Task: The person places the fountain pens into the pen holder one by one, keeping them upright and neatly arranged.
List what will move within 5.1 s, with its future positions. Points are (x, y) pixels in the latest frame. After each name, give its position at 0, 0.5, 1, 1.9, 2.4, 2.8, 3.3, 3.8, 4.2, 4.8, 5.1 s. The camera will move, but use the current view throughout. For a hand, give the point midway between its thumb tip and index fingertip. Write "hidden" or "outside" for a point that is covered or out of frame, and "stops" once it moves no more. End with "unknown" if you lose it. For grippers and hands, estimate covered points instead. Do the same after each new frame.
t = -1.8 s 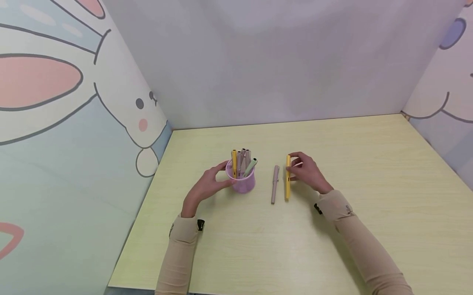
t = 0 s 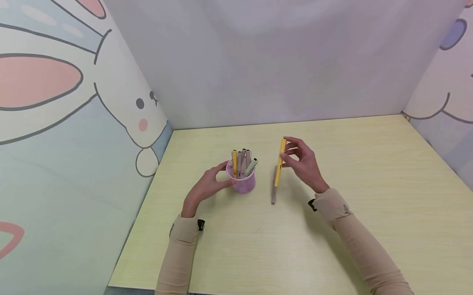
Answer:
yellow fountain pen: (280, 163) (276, 163) (273, 162) (263, 161) (260, 160) (259, 159) (256, 158) (253, 157) (252, 157) (242, 165) (242, 165)
right hand: (284, 147) (280, 147) (276, 147) (268, 146) (266, 144) (265, 144) (264, 144) (260, 144) (256, 145) (253, 146) (259, 143)

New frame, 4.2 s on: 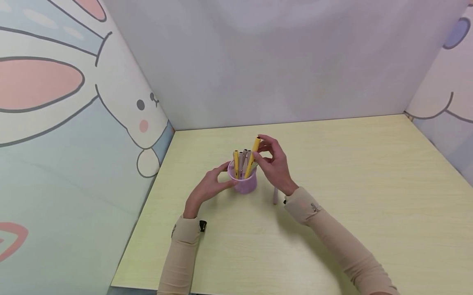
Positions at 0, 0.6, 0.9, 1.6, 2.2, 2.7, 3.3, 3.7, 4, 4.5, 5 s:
yellow fountain pen: (253, 158) (242, 166) stops
pale mauve fountain pen: (276, 194) (276, 194) (276, 194) (276, 194) (276, 194) (276, 194) (276, 194) (276, 194) (278, 178) (277, 179) (275, 180)
right hand: (256, 146) (253, 146) (259, 144) (276, 143) (282, 154) (285, 163) (284, 167) (282, 169) (279, 170) stops

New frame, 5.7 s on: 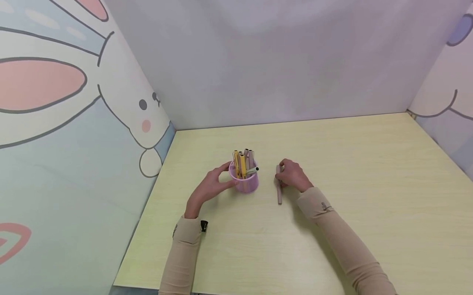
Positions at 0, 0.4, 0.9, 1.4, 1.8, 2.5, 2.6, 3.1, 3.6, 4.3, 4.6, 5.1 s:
pale mauve fountain pen: (279, 185) (280, 185) (280, 183) (278, 175) (279, 168) (278, 160) (278, 160) (275, 157) (273, 152) (269, 147) (267, 147) hidden
right hand: (280, 173) (280, 172) (280, 169) (279, 161) (280, 153) (281, 144) (281, 144) (279, 141) (278, 137) (276, 133) (275, 133) unknown

